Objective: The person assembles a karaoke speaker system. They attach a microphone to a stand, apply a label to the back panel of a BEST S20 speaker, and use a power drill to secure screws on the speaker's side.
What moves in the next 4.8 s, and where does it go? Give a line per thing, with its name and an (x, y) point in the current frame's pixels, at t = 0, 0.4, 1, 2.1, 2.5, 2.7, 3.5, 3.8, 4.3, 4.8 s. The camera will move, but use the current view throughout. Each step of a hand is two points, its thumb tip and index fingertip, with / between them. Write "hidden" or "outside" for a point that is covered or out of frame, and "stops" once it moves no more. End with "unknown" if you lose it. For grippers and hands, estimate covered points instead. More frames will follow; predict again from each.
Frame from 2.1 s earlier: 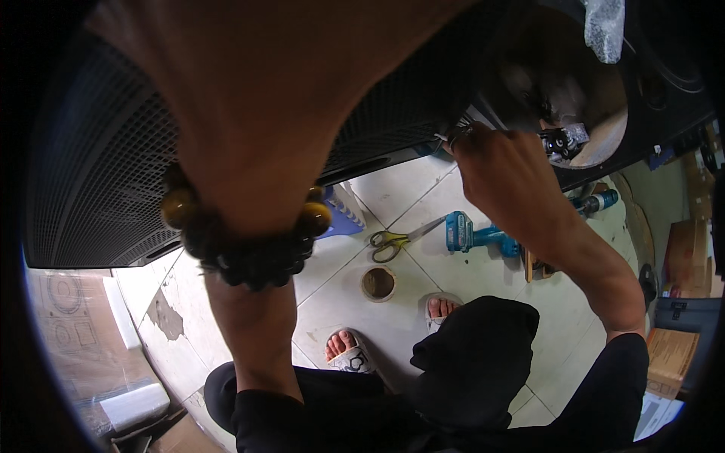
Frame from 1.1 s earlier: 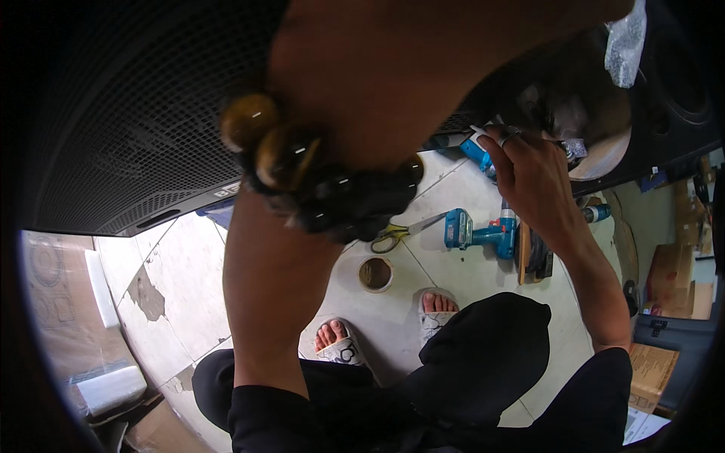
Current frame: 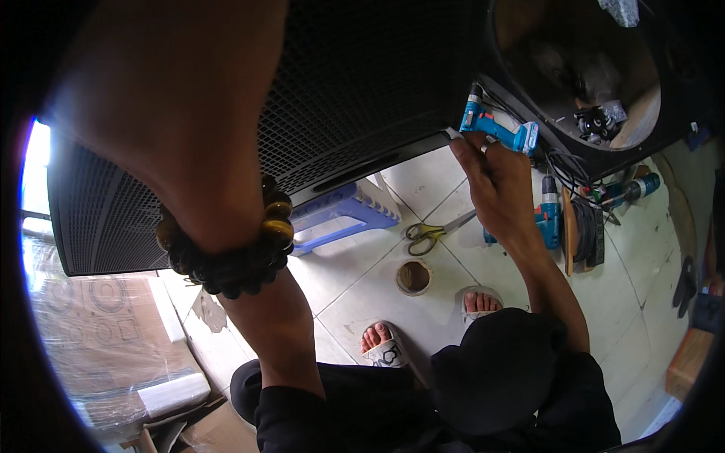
flat metal pry tool: (455, 135) (445, 139) (435, 144) (426, 147) (423, 151) (425, 151) (462, 130) (464, 127) (462, 128) (456, 126)
right hand: (457, 143)/(456, 149) (443, 142)/(436, 158) (437, 150)/(423, 164) (437, 145)/(405, 149) (434, 150)/(409, 145) (432, 151)/(409, 147) (482, 151)/(481, 142) (483, 141)/(482, 134) (495, 138)/(473, 119) (492, 143)/(477, 132)

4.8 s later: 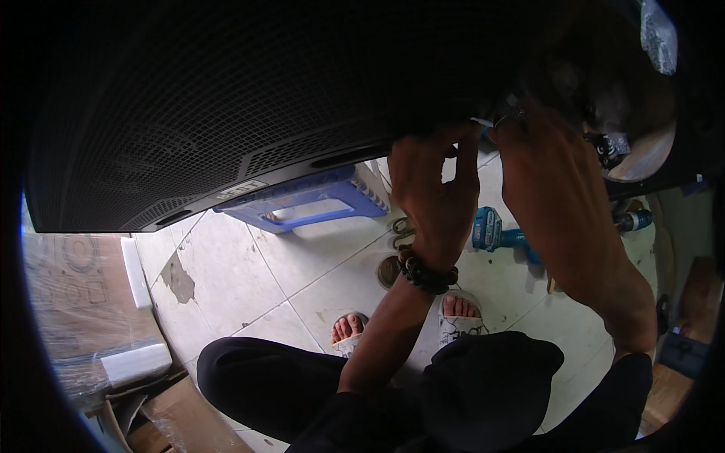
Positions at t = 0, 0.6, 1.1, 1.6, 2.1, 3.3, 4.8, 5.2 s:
flat metal pry tool: (484, 123) (491, 123) (497, 123) (483, 128) (475, 130) (490, 125) (557, 157) (570, 217)
left hand: (464, 138)/(463, 134) (482, 134)/(478, 134) (476, 136)/(476, 133) (458, 137)/(460, 133) (454, 137)/(447, 133) (464, 135)/(463, 131) (433, 148)/(428, 145) (438, 216)/(440, 210)
right hand: (517, 149)/(504, 134) (526, 147)/(517, 135) (522, 140)/(522, 138) (496, 138)/(497, 134) (490, 136)/(489, 142) (506, 139)/(506, 134) (549, 168)/(535, 154) (569, 220)/(563, 208)

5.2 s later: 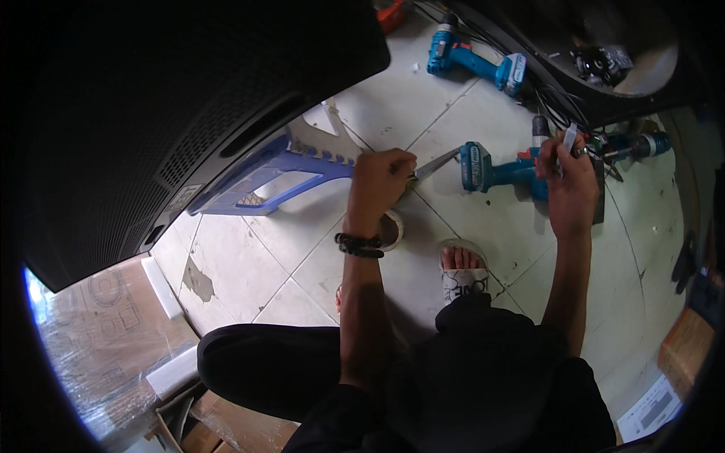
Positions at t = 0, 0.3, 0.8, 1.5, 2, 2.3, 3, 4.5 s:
flat metal pry tool: (568, 143) (558, 183) (512, 175) (537, 174) (521, 177) (522, 181) (456, 172) hidden
small black rubber plug: hidden hidden (463, 175) (488, 178) (475, 185) (476, 186) hidden hidden
left hand: (412, 163)/(414, 155) (444, 180)/(448, 170) (461, 177)/(461, 168) (479, 187)/(468, 150) (465, 192)/(467, 175) (466, 193)/(468, 177) (383, 233)/(379, 230) unknown
right hand: (566, 147)/(557, 133) (551, 183)/(544, 173) (498, 176)/(496, 176) (497, 177)/(504, 169) (483, 184)/(489, 167) (483, 186)/(489, 165) (451, 175)/(445, 169) unknown

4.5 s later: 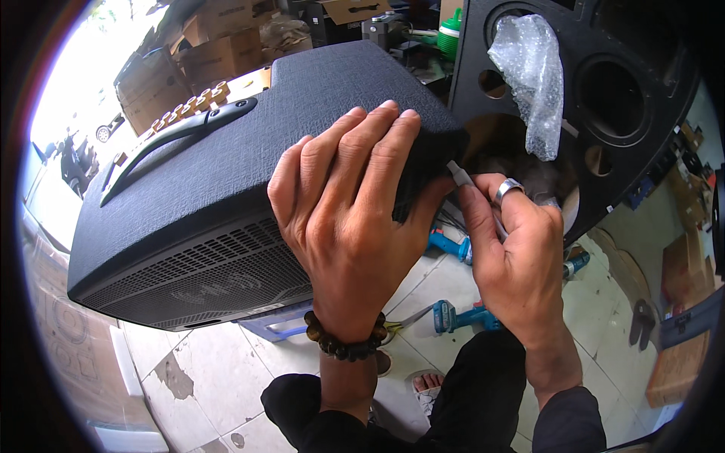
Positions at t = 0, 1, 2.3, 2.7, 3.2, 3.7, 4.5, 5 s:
flat metal pry tool: (461, 178) (458, 178) (458, 176) (455, 180) (448, 182) (444, 184) (436, 184) (446, 181)
left hand: (425, 182)/(412, 122) (421, 179)/(412, 124) (433, 181)/(413, 126) (426, 184)/(414, 127) (413, 184)/(409, 127) stops
right hand: (470, 197)/(470, 198) (463, 196)/(466, 180) (469, 184)/(466, 179) (463, 194)/(453, 192) (453, 192)/(428, 193) (453, 190)/(427, 193) (450, 190)/(426, 191) (457, 191)/(432, 195)

